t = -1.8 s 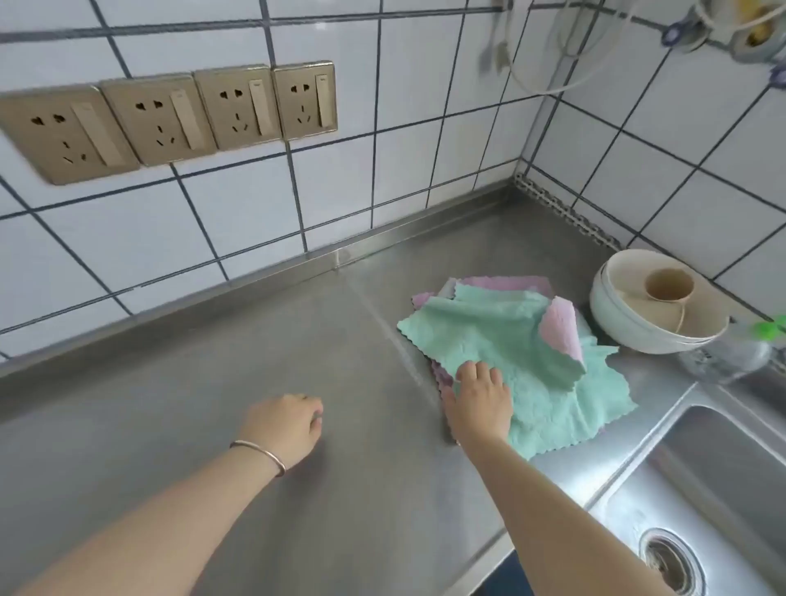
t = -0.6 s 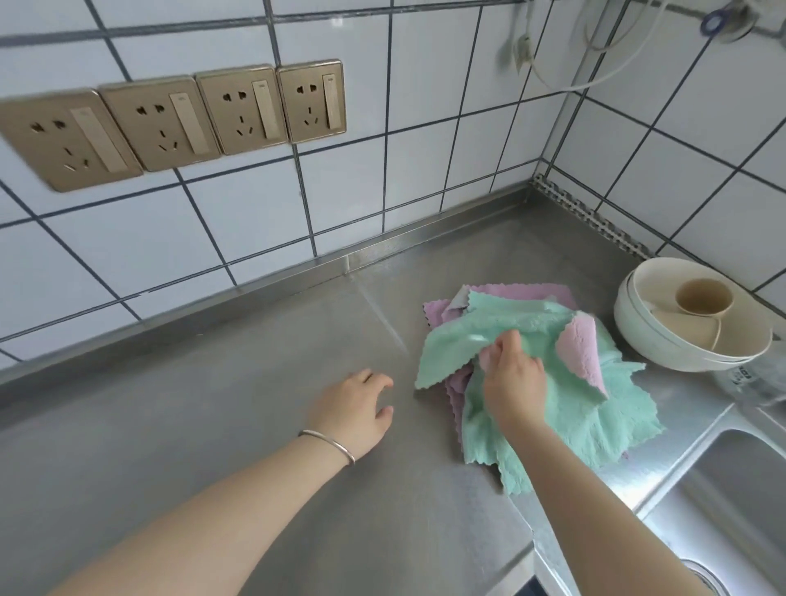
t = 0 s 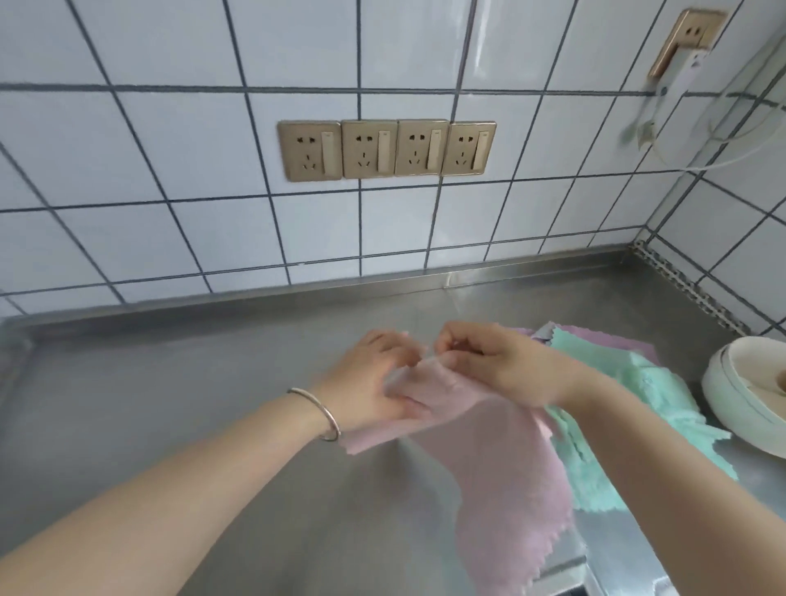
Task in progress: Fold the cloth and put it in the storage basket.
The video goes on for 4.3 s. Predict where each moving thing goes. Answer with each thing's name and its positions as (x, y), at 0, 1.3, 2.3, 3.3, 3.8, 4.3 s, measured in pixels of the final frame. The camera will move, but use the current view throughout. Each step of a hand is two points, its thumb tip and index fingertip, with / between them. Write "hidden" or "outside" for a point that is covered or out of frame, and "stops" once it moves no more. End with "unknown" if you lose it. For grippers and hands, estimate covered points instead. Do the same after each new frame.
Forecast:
green and pink cloth: (491, 455) (281, 440) (286, 441) (280, 434) (283, 454) (291, 439)
left hand: (426, 416)/(424, 370) (222, 569)/(228, 547) (209, 403)/(195, 399) (187, 517)/(205, 512) (183, 476)/(163, 485) (195, 425)/(194, 428)
right hand: (435, 356)/(444, 368) (337, 504)/(348, 505) (349, 388)/(356, 383) (388, 529)/(369, 511) (361, 443)/(380, 452) (362, 399)/(360, 405)

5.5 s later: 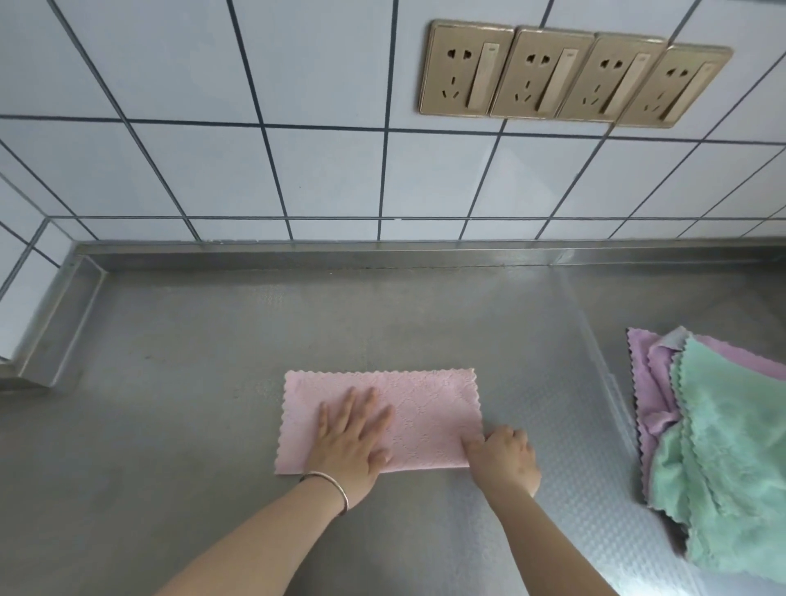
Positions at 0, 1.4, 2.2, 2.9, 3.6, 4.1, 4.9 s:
green and pink cloth: (383, 418) (335, 417) (344, 421) (340, 415) (403, 449) outside hidden
left hand: (383, 458)/(382, 421) (291, 396)/(287, 377) (330, 421)/(322, 379) (299, 411)/(289, 423) (363, 432)/(347, 480) outside unknown
right hand: (478, 431)/(500, 432) (366, 463)/(349, 414) (358, 439)/(365, 406) (370, 418)/(373, 417) (444, 455)/(438, 483) outside unknown

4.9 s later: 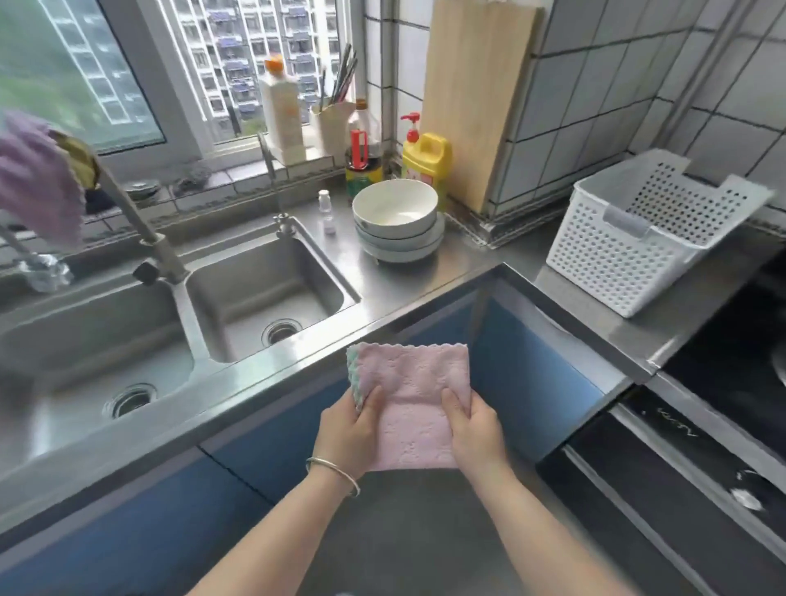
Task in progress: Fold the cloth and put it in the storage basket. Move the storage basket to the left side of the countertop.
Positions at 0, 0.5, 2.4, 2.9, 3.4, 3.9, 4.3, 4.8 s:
green and pink cloth: (411, 406) (568, 290) hidden hidden (680, 205) stops
white perforated storage basket: (651, 234) (651, 234) (651, 234) (651, 234) (651, 234) (651, 234) (651, 237) (577, 244)
left hand: (381, 384)/(386, 396) (553, 259)/(550, 273) unknown
right hand: (442, 388)/(435, 389) (601, 282)/(591, 289) unknown

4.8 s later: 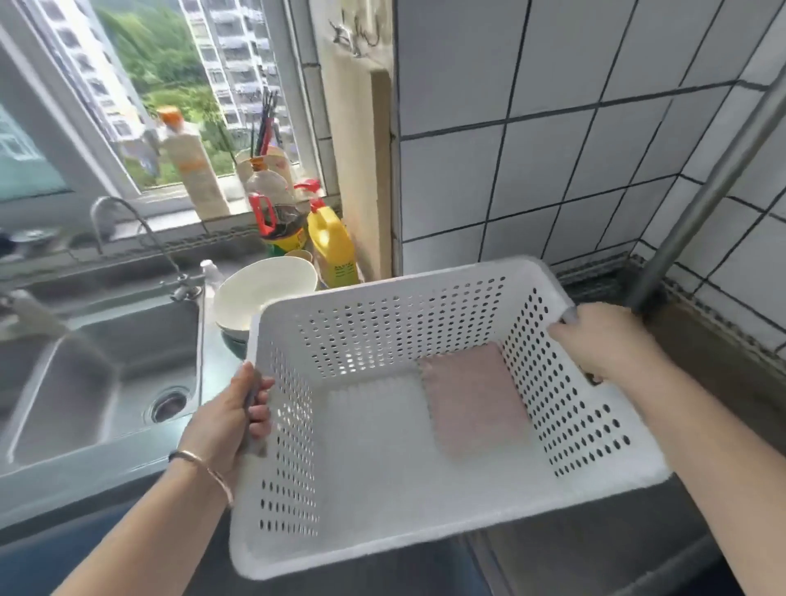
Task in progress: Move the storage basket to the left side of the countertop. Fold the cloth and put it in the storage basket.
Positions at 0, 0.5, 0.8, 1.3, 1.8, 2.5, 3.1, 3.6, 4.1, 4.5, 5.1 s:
white perforated storage basket: (424, 418) (95, 586) outside outside hidden hidden hidden hidden hidden hidden hidden
left hand: (248, 357)/(270, 381) outside unknown
right hand: (553, 322)/(570, 346) (184, 444)/(199, 471) outside outside unknown

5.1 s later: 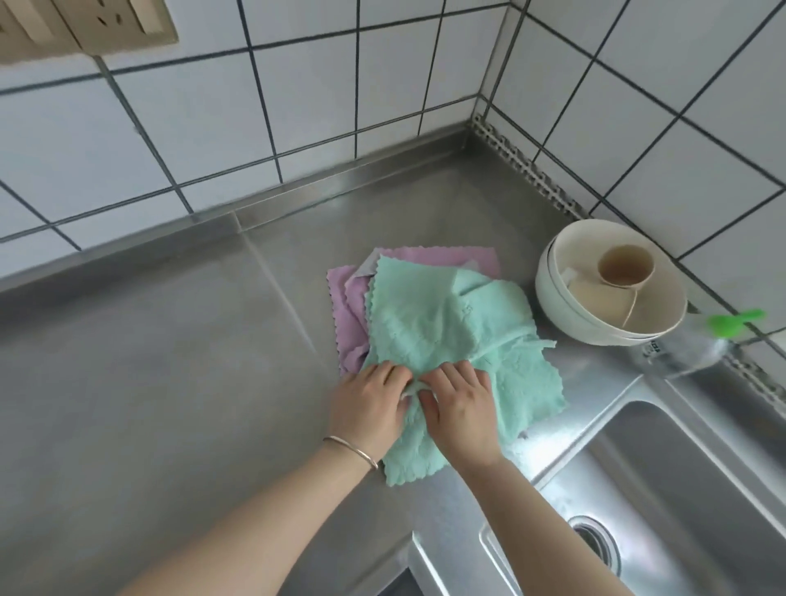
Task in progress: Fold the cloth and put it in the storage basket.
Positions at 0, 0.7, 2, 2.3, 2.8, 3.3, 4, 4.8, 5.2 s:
green and pink cloth: (457, 344) (254, 381) (117, 495) (162, 477) (171, 475) (144, 466) (141, 467) (160, 488) (174, 476)
left hand: (408, 406)/(403, 399) outside outside outside outside (42, 565)/(42, 565) outside outside outside/(0, 515)
right hand: (427, 384)/(425, 389) (325, 355)/(355, 364) (146, 564)/(209, 498) (211, 356)/(220, 357) (227, 345)/(235, 345) (205, 512)/(187, 500) (270, 518)/(242, 518) (226, 425)/(218, 436) (236, 405)/(234, 409)

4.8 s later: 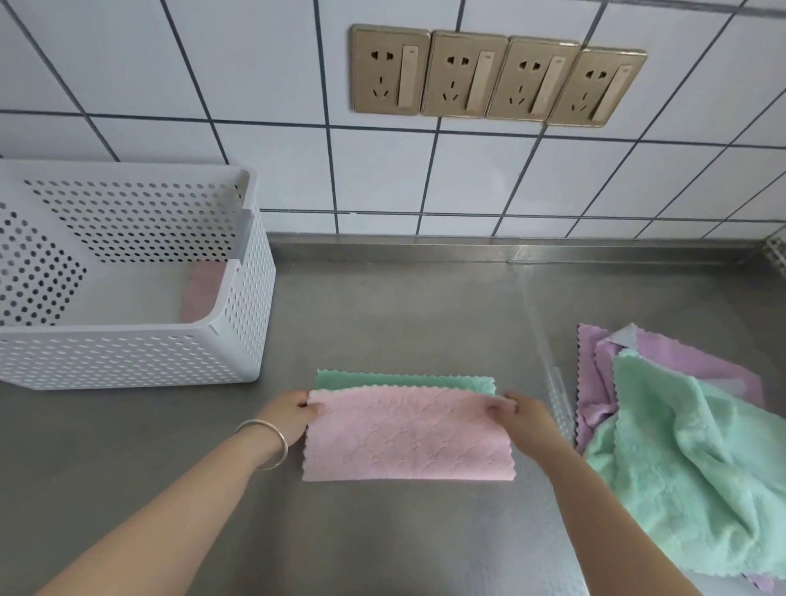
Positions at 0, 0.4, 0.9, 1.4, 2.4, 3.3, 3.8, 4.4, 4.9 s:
green and pink cloth: (408, 428) (408, 421) (407, 420) (402, 422) (361, 409) (342, 417) (342, 414) (338, 414) (351, 432)
left hand: (321, 405)/(321, 413) (322, 382)/(318, 386) (320, 377)/(308, 378) (433, 448)/(436, 401) (347, 364)/(343, 379) (308, 398)/(291, 388) (325, 422)/(313, 385) (295, 394)/(301, 384) (300, 449)/(302, 466)
right hand: (493, 410)/(491, 416) (490, 398)/(484, 400) (491, 386)/(505, 385) (504, 427)/(518, 433) (390, 481)/(381, 408) (374, 469)/(356, 400) (360, 418)/(359, 392) (365, 396)/(355, 372) (387, 427)/(384, 436)

